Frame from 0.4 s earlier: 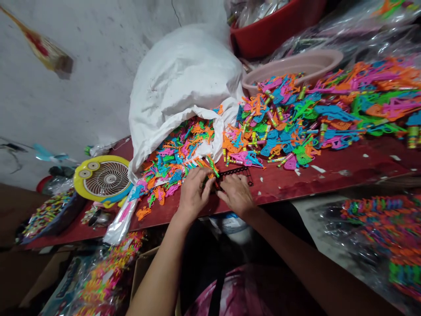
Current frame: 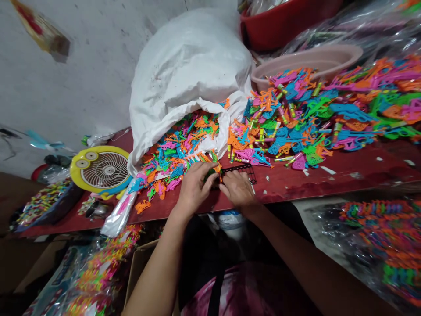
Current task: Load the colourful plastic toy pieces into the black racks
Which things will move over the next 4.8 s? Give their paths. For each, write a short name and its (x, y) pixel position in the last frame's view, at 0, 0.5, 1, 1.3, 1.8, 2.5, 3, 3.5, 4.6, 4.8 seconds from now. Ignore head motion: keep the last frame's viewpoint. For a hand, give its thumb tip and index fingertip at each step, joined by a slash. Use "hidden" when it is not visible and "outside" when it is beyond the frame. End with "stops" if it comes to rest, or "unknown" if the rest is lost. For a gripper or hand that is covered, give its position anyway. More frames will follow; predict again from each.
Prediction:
black plastic rack: (227, 176) (225, 177) (226, 178) (225, 180) (214, 188) (212, 185) (209, 186) (208, 186) (214, 188) (214, 186)
left hand: (217, 175)/(220, 167) (218, 175)/(219, 164) (217, 172)/(217, 167) (214, 177)/(209, 164) (205, 194)/(203, 192) (204, 186)/(203, 191) (198, 183)/(198, 187) (198, 182)/(198, 191) (210, 192)/(198, 186) (210, 191)/(201, 182)
right hand: (221, 186)/(223, 184) (219, 183)/(222, 183) (219, 185)/(220, 181) (219, 186)/(219, 183) (228, 187)/(224, 186) (222, 194)/(223, 194) (217, 201)/(219, 197) (217, 201)/(219, 198) (244, 184)/(241, 180) (266, 167)/(269, 162)

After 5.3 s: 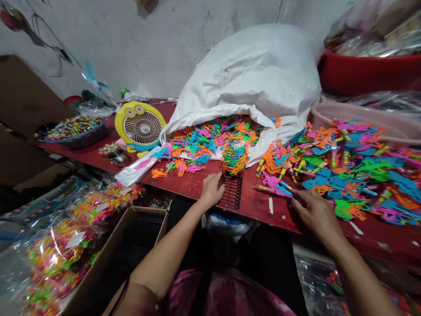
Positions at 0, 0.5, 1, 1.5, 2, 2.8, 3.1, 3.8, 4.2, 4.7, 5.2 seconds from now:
pink and blue plastic toy piece: (276, 187) (257, 194) (258, 184) (243, 200) (240, 218) (266, 187) (262, 186) (282, 180) (266, 173) stops
left hand: (222, 185)/(223, 173) (242, 197)/(243, 186) (242, 196)/(244, 190) (230, 190)/(226, 178) (230, 189)/(225, 177) (221, 190)/(225, 176) (230, 190)/(226, 175) (227, 186)/(226, 178) (238, 183)/(235, 184) (239, 182)/(236, 183) (231, 183)/(231, 181)
right hand: (292, 199)/(287, 189) (276, 199)/(267, 190) (246, 196)/(245, 196) (253, 192)/(249, 194) (251, 211)/(243, 196) (255, 198)/(264, 215) (252, 192)/(256, 206) (268, 182)/(267, 190) (257, 173)/(254, 180) (257, 171)/(254, 186) (261, 176)/(256, 185)

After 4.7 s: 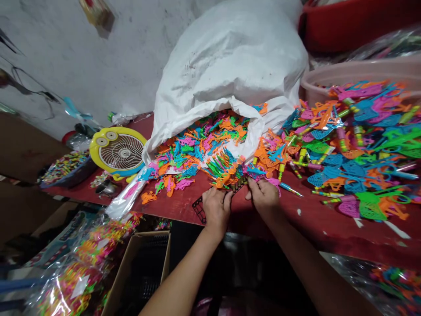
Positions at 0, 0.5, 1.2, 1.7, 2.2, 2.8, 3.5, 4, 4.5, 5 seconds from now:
black plastic rack: (222, 193) (223, 192) (228, 202) (225, 204) (228, 209) (222, 211) (233, 202) (235, 199) (232, 196) (231, 202)
pink and blue plastic toy piece: (257, 174) (259, 176) (262, 192) (248, 197) (241, 206) (241, 194) (235, 186) (229, 188) hidden hidden
left hand: (231, 192)/(229, 194) (222, 197)/(222, 194) (227, 213)/(223, 206) (227, 214)/(223, 205) (228, 215)/(223, 205) (230, 213)/(221, 196) (232, 191)/(230, 190) (235, 190)/(226, 177) (232, 181)/(234, 180) (232, 182)/(232, 179)
right hand: (247, 177)/(249, 194) (254, 182)/(252, 192) (249, 205)/(251, 204) (240, 205)/(242, 200) (239, 208)/(234, 204) (239, 200)/(243, 195) (239, 193)/(244, 194) (238, 194)/(241, 195) (237, 190)/(240, 193) (236, 193)/(238, 193)

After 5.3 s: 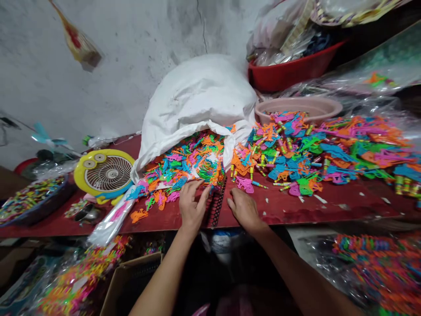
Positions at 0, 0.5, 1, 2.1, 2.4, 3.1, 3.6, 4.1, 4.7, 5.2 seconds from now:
black plastic rack: (216, 202) (215, 205) (215, 202) (229, 195) (230, 198) (238, 203) (236, 202) (240, 199) (242, 196) (243, 194)
pink plastic toy piece: (245, 184) (245, 184) (245, 181) (255, 181) (257, 185) (257, 199) (254, 194) (252, 195) hidden hidden
left hand: (208, 189)/(205, 183) (210, 210)/(209, 201) (214, 223)/(214, 206) (216, 197)/(197, 178) (217, 201)/(205, 190) (226, 213)/(218, 210) (211, 213)/(213, 207) (219, 190)/(219, 180) (253, 194)/(247, 186) (244, 189)/(242, 191)
right hand: (229, 199)/(230, 197) (220, 193)/(222, 193) (234, 191)/(234, 190) (252, 193)/(258, 195) (255, 199)/(264, 205) (246, 210)/(251, 220) (244, 206)/(253, 220) (244, 206)/(247, 210) (243, 203)/(242, 203) (243, 206)/(241, 206)

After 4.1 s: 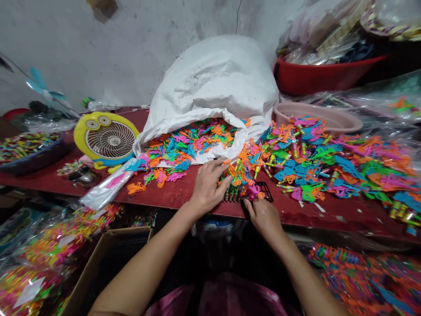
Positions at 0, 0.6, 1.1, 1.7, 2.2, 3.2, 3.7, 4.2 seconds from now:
black plastic rack: (243, 192) (246, 189) (246, 188) (243, 188) (241, 187) (232, 186) (247, 191) (252, 192)
pink plastic toy piece: (254, 190) hidden hidden hidden hidden (233, 171) (244, 178) (247, 180)
left hand: (229, 178)/(231, 168) (264, 189)/(258, 180) (254, 182)/(251, 184) (252, 185)/(250, 182) (248, 187)/(247, 184) (248, 188)/(241, 181) (256, 211)/(275, 200) (269, 224)/(280, 208)
right hand: (246, 199)/(247, 203) (245, 196)/(243, 196) (244, 199)/(242, 199) (240, 198)/(238, 195) (239, 197)/(238, 198) (233, 198)/(233, 200) (297, 271)/(291, 263) (381, 315)/(382, 312)

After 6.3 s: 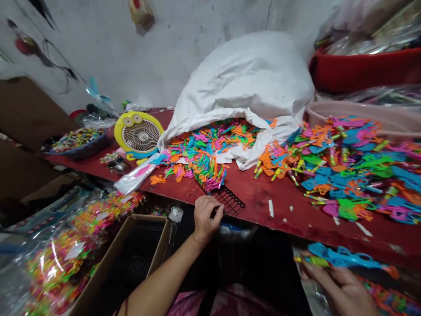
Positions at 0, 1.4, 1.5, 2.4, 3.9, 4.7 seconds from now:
black plastic rack: (220, 195) (226, 193) (227, 194) (226, 194) (234, 193) (236, 191)
pink plastic toy piece: (214, 183) (223, 179) (224, 178) (225, 179) hidden hidden
blue toy piece with orange tip: (345, 259) (260, 196) (257, 198) (244, 198) (231, 186) (231, 185)
left hand: (222, 207)/(222, 207) (223, 191)/(227, 179) (223, 191)/(227, 179) (224, 191)/(226, 182) (229, 189)/(227, 187) (229, 190)/(229, 190)
right hand: (306, 263)/(304, 263) (242, 201)/(247, 210) (240, 201)/(242, 204) (236, 200)/(238, 199) (243, 199)/(240, 193) (244, 199)/(240, 194)

